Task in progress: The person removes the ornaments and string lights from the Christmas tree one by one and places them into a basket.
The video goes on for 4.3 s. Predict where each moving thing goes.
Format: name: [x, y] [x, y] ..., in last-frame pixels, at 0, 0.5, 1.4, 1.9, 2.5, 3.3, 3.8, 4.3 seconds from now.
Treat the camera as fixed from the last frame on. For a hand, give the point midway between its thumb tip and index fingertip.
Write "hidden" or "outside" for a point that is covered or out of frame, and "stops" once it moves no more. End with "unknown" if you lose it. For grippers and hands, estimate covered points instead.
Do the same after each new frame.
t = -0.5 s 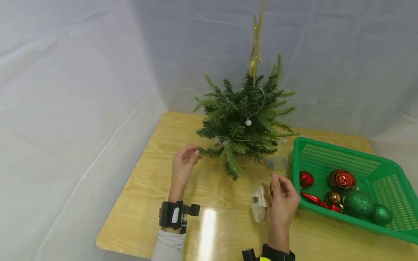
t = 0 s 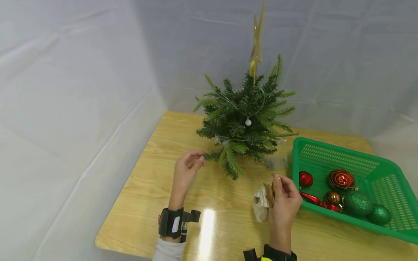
flat white and brown ornament: [262, 202] [261, 201] [265, 204] [272, 205] [308, 200] [345, 200] [315, 184] [315, 184]
left hand: [199, 155] [203, 163] [223, 176] [236, 181] [233, 180] [201, 162] [202, 162] [179, 137]
right hand: [267, 173] [266, 172] [270, 173] [277, 175] [306, 171] [323, 161] [309, 174] [304, 139]

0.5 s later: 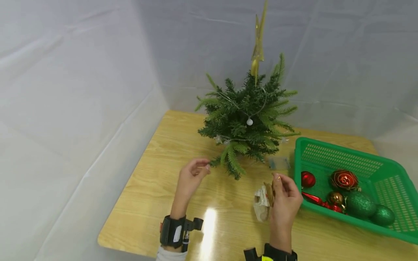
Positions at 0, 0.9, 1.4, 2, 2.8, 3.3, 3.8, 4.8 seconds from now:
flat white and brown ornament: [263, 202] [267, 204] [273, 205] [310, 201] [348, 201] [317, 185] stops
gold star tree topper: [258, 48] [258, 48] [258, 48] [258, 48] [258, 48] [258, 48] [258, 48] [268, 44]
left hand: [205, 163] [224, 176] [237, 181] [234, 180] [203, 162] [203, 161] [181, 137] [196, 139]
right hand: [267, 172] [272, 173] [278, 175] [308, 171] [325, 161] [311, 174] [306, 139] [274, 52]

